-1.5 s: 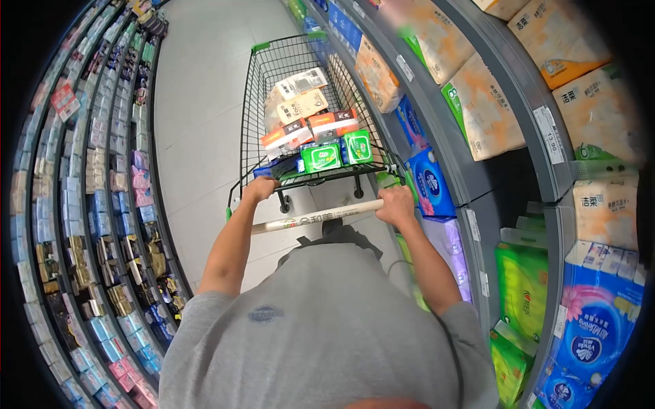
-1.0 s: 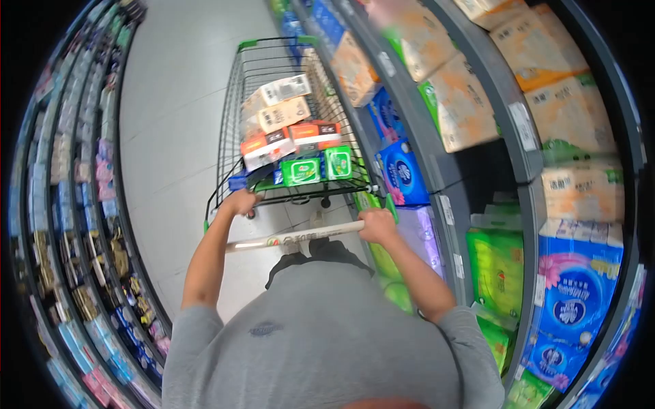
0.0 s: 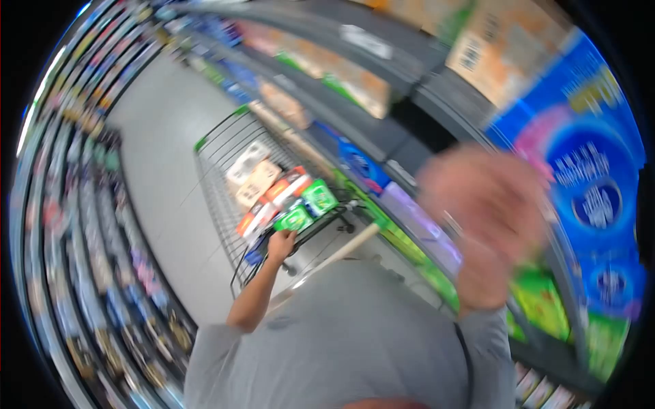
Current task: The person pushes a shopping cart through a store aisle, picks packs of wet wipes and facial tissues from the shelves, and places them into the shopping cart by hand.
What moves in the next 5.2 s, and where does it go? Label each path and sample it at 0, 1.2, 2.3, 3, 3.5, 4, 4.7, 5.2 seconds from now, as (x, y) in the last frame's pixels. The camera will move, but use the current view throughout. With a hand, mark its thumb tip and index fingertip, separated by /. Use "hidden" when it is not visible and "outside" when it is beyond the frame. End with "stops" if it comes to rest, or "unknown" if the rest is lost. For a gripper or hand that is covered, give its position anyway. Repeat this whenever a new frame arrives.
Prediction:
left hand: (297, 233)/(293, 236) (297, 236)/(296, 238) (297, 236)/(296, 238) (295, 237)/(295, 237) (296, 236)/(296, 237) (296, 235)/(296, 237) (312, 204)/(313, 202) (359, 194)/(362, 190)
right hand: (452, 234)/(461, 189) (564, 394)/(571, 374) unknown

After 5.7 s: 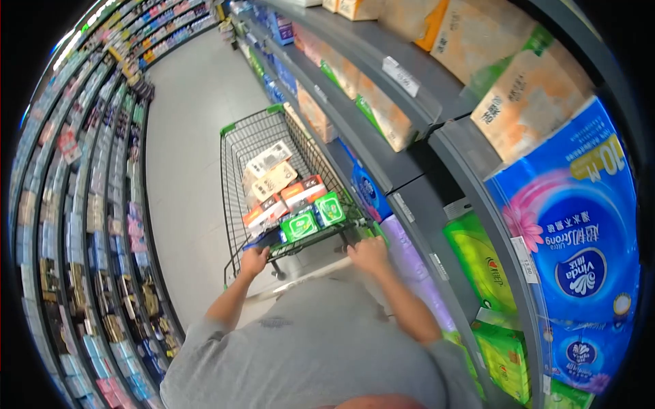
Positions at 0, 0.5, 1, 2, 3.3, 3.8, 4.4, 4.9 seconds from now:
wire shopping cart with green trim: (287, 189) (273, 189) (265, 185) (245, 162) (241, 108) (243, 105) (245, 102) (255, 105)
left hand: (269, 248)/(265, 254) (267, 248)/(266, 249) (262, 241)/(260, 242) (240, 211)/(240, 213) (223, 151)/(223, 154) (224, 139)/(224, 141) outside outside
right hand: (348, 249)/(359, 252) (347, 244)/(357, 248) (341, 236)/(351, 240) (316, 204)/(325, 208) (277, 134)/(286, 139) (277, 131)/(287, 137) (277, 134)/(285, 141) (274, 143)/(281, 150)

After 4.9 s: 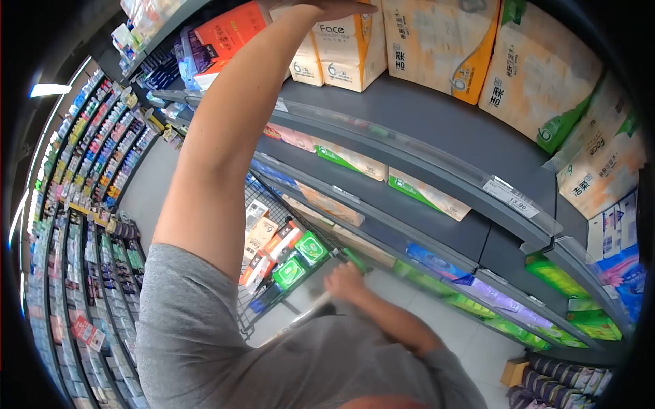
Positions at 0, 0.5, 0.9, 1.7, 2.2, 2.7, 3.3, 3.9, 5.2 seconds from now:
wire shopping cart with green trim: (274, 245) (271, 242) (275, 241) (270, 247) (269, 245) (264, 253) (259, 248) (260, 239) (265, 234)
cream and orange Face tissue pack: (351, 46) (352, 52) (351, 51) (327, 57) (268, 102) (169, 237) (209, 244) (235, 233) (258, 215)
left hand: (371, 15)/outside (371, 25)/outside (372, 24)/outside outside (250, 4)/outside (77, 148)/(86, 135) (191, 215)/(188, 211) (214, 241)/(209, 241) (238, 194)/(235, 190)

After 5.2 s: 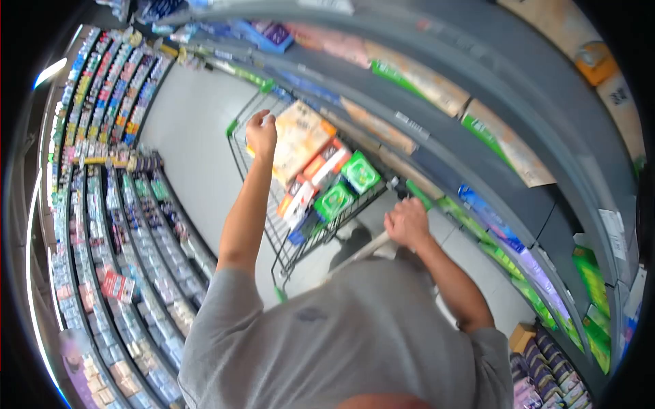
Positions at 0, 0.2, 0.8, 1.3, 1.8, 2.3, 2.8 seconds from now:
wire shopping cart with green trim: (307, 169) (309, 167) (319, 175) (321, 178) (310, 174) (306, 176) (313, 181)
cream and orange Face tissue pack: hidden outside outside outside outside outside (222, 155)
left hand: (271, 118)/(266, 114) (278, 58)/(272, 44) outside outside unknown

